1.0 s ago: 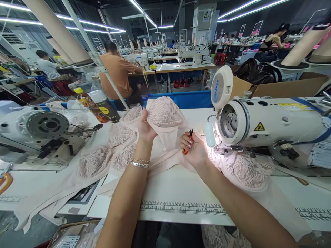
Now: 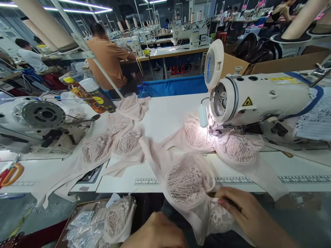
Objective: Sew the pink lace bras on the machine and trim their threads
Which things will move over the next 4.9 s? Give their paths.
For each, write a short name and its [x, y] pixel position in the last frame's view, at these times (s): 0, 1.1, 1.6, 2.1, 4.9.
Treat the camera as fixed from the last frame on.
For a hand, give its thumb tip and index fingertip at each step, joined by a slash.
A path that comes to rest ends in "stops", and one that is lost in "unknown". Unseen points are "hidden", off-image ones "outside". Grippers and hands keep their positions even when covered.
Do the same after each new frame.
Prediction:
pink lace bra: [195, 193] outside [210, 231] [225, 225] [187, 215]
left hand: [190, 234]/[196, 240] [196, 208]/[184, 217] [210, 215]/[208, 211] [219, 231]/[216, 222] [190, 222]/[185, 206]
right hand: [215, 198]/[223, 210] [236, 212]/[245, 221] unknown

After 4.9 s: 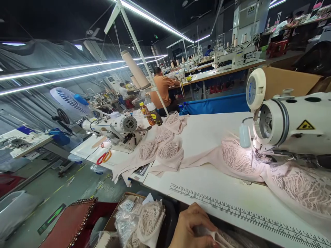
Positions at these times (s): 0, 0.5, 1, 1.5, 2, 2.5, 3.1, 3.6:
pink lace bra: [220, 240] [220, 241] outside outside outside outside outside outside
left hand: outside/[219, 232] [222, 243]/[217, 232] [218, 229]/[212, 225] [213, 225]/[212, 225] [217, 232]/[212, 228] outside outside outside

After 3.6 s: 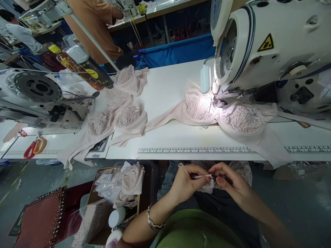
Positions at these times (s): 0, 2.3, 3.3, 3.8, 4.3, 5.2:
pink lace bra: [211, 181] [276, 210] [269, 219] [266, 214] [219, 178] [221, 175]
orange and black thread snips: hidden outside outside outside [236, 203] [262, 151]
right hand: [215, 174]/[210, 176] outside outside outside [238, 207]/[227, 194] [258, 146]/[246, 143]

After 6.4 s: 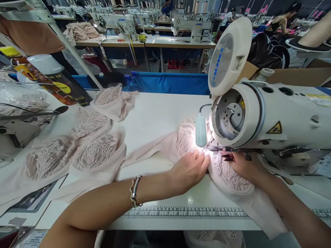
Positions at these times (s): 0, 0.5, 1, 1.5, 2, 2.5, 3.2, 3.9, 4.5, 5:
pink lace bra: [211, 162] [209, 161] [207, 158] [207, 157] [210, 160] [211, 160] [208, 158] [206, 157] [202, 157] [206, 159]
orange and black thread snips: [228, 158] [222, 165] [220, 165] [222, 156] [222, 156] [221, 159] [220, 163] [218, 164] [217, 162] [224, 165]
left hand: [197, 162]/[201, 164] [196, 160]/[203, 156] [191, 150]/[195, 155] [192, 154]/[194, 160] [200, 162]/[205, 158] [200, 161]/[204, 164] [200, 159]/[200, 165] [194, 152]/[196, 157] [195, 146]/[196, 148] [205, 170]/[204, 169]
right hand: [227, 155]/[221, 152] [225, 161]/[208, 152] [225, 162]/[210, 153] [214, 156]/[217, 156] [219, 154]/[216, 149] [224, 160]/[216, 155] [228, 161]/[209, 152] [223, 159]/[209, 152] [225, 163]/[207, 152] [224, 163]/[210, 158]

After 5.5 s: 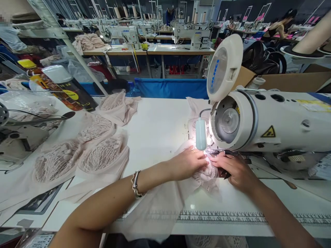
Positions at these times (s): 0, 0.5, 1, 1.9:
pink lace bra: [199, 157] [195, 154] [195, 151] [193, 147]
left hand: [201, 165]/[202, 168] [202, 160]/[200, 164] [202, 159]/[200, 163] [204, 163]/[196, 164]

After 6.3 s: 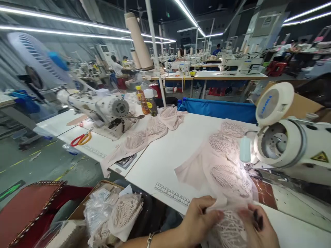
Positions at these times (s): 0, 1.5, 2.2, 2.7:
pink lace bra: [222, 158] [220, 161] [220, 145] [220, 145]
pink lace bra: [230, 224] [231, 247] [267, 222] [255, 214]
orange and black thread snips: [257, 220] [240, 230] [264, 192] [258, 186]
left hand: [227, 212]/[222, 220] [200, 153]/[195, 149] [255, 212]/[263, 203] [250, 200]/[244, 180]
right hand: [241, 202]/[239, 210] [241, 229]/[234, 225] [272, 193]/[265, 193] [254, 182]/[259, 190]

